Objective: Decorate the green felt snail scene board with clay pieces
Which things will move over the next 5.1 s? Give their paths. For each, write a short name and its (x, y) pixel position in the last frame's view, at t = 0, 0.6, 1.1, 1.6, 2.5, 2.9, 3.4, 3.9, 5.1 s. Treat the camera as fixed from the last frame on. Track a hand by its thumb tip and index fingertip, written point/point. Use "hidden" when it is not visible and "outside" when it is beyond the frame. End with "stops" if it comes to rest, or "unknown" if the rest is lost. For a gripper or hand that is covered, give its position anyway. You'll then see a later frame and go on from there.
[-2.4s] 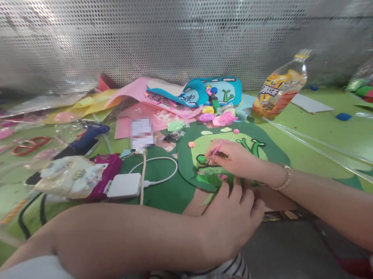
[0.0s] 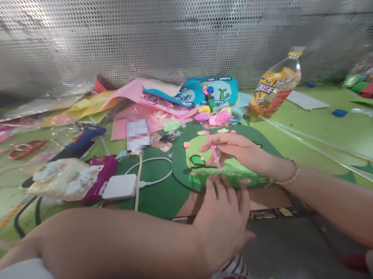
pink clay sculpting tool: (216, 158) (216, 156) (215, 157) (218, 158) (222, 158) (222, 156) (220, 156) (221, 147) (211, 158)
left hand: (255, 233)/(244, 184) (239, 204)/(239, 185) stops
right hand: (214, 148)/(204, 151) (211, 157)/(203, 155) (210, 160)/(203, 150) (213, 160)/(213, 165) (218, 161)/(219, 167) (217, 160)/(216, 165) (213, 161)/(214, 164) (213, 146)/(216, 150) (206, 161)/(203, 163)

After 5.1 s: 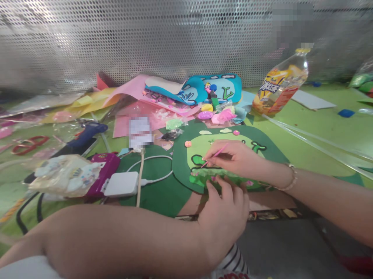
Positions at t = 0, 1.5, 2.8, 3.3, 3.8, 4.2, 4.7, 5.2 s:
pink clay sculpting tool: (214, 157) (212, 162) (214, 162) (213, 164) (212, 164) (228, 142) (239, 125) (245, 115)
left hand: (240, 204)/(241, 185) (241, 202)/(242, 185) (240, 202)/(240, 185) (241, 203)/(241, 186) (241, 202)/(240, 186) (238, 202)/(241, 184) (270, 260)/(243, 178) (253, 229)/(252, 189)
right hand: (209, 159)/(206, 162) (206, 166)/(198, 172) (209, 165)/(200, 171) (209, 165)/(200, 171) (209, 166)/(200, 173) (219, 145)/(210, 152) (233, 126)/(224, 132) (239, 117)/(235, 118)

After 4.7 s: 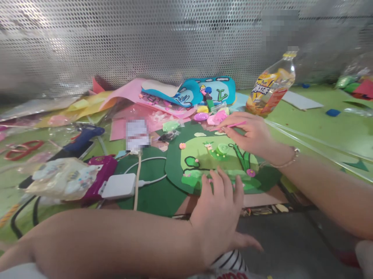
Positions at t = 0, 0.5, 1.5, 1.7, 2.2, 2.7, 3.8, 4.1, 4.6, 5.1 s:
pink clay sculpting tool: (232, 126) (238, 115) (223, 140) (224, 141) (223, 142) (227, 137) (226, 140) (226, 137) stops
green felt snail scene board: (220, 158) (219, 158) (206, 156) stops
left hand: (264, 253)/(237, 176) (248, 225)/(247, 186) (251, 227)/(235, 176) (246, 227)/(235, 179) (242, 223)/(235, 179) (242, 222)/(235, 179) stops
right hand: (226, 127)/(218, 132) (233, 118)/(229, 119) (216, 142)/(221, 139) (216, 142)/(222, 138) (216, 144)/(221, 140) (219, 140)/(225, 135) (218, 142)/(223, 140) (220, 137)/(225, 136) stops

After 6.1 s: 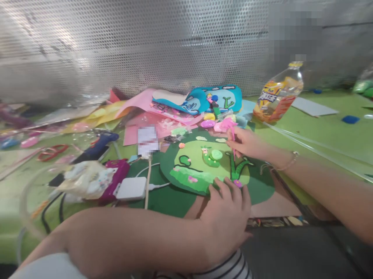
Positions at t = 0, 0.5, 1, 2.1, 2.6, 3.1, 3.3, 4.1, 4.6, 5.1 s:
pink clay sculpting tool: (234, 143) (237, 135) (238, 134) (235, 127) hidden hidden hidden hidden hidden hidden
left hand: (252, 233)/(243, 186) (274, 245)/(248, 182) (284, 235)/(253, 210) (262, 248)/(275, 216) (262, 250)/(278, 217) (257, 245)/(277, 217) (257, 241)/(277, 216) (257, 237)/(277, 219) stops
right hand: (226, 143)/(233, 142) (229, 135)/(229, 132) (230, 131)/(230, 130) (231, 129)/(229, 130) (213, 168)/(202, 172) (207, 175)/(191, 174) (208, 177)/(191, 177) (205, 175)/(189, 174) (206, 173)/(190, 173) (207, 172)/(194, 170)

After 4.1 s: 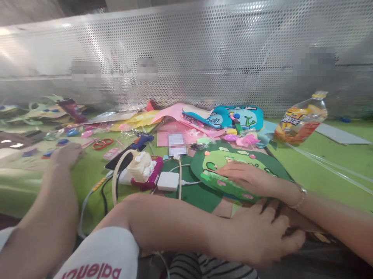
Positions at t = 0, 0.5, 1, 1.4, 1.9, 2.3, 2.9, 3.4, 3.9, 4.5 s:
right hand: (230, 179)/(216, 176) (232, 177)/(217, 175) (233, 176)/(220, 174) (235, 176)/(222, 175) (233, 178)/(219, 177) (236, 178)/(222, 176) (237, 178)/(224, 176) (240, 180)/(225, 178) (243, 179)/(229, 178) (246, 178)/(233, 179)

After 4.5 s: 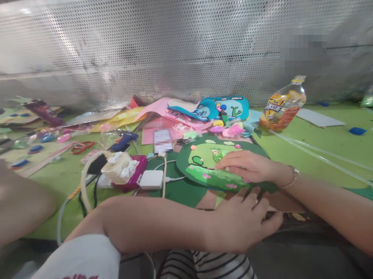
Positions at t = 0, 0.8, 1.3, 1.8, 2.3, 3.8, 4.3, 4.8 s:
right hand: (228, 170)/(216, 171) (233, 168)/(224, 172) (223, 169)/(211, 169) (226, 172)/(214, 173) (228, 171)/(215, 171) (225, 169)/(215, 171) (221, 169)/(207, 161) (220, 172)/(208, 168)

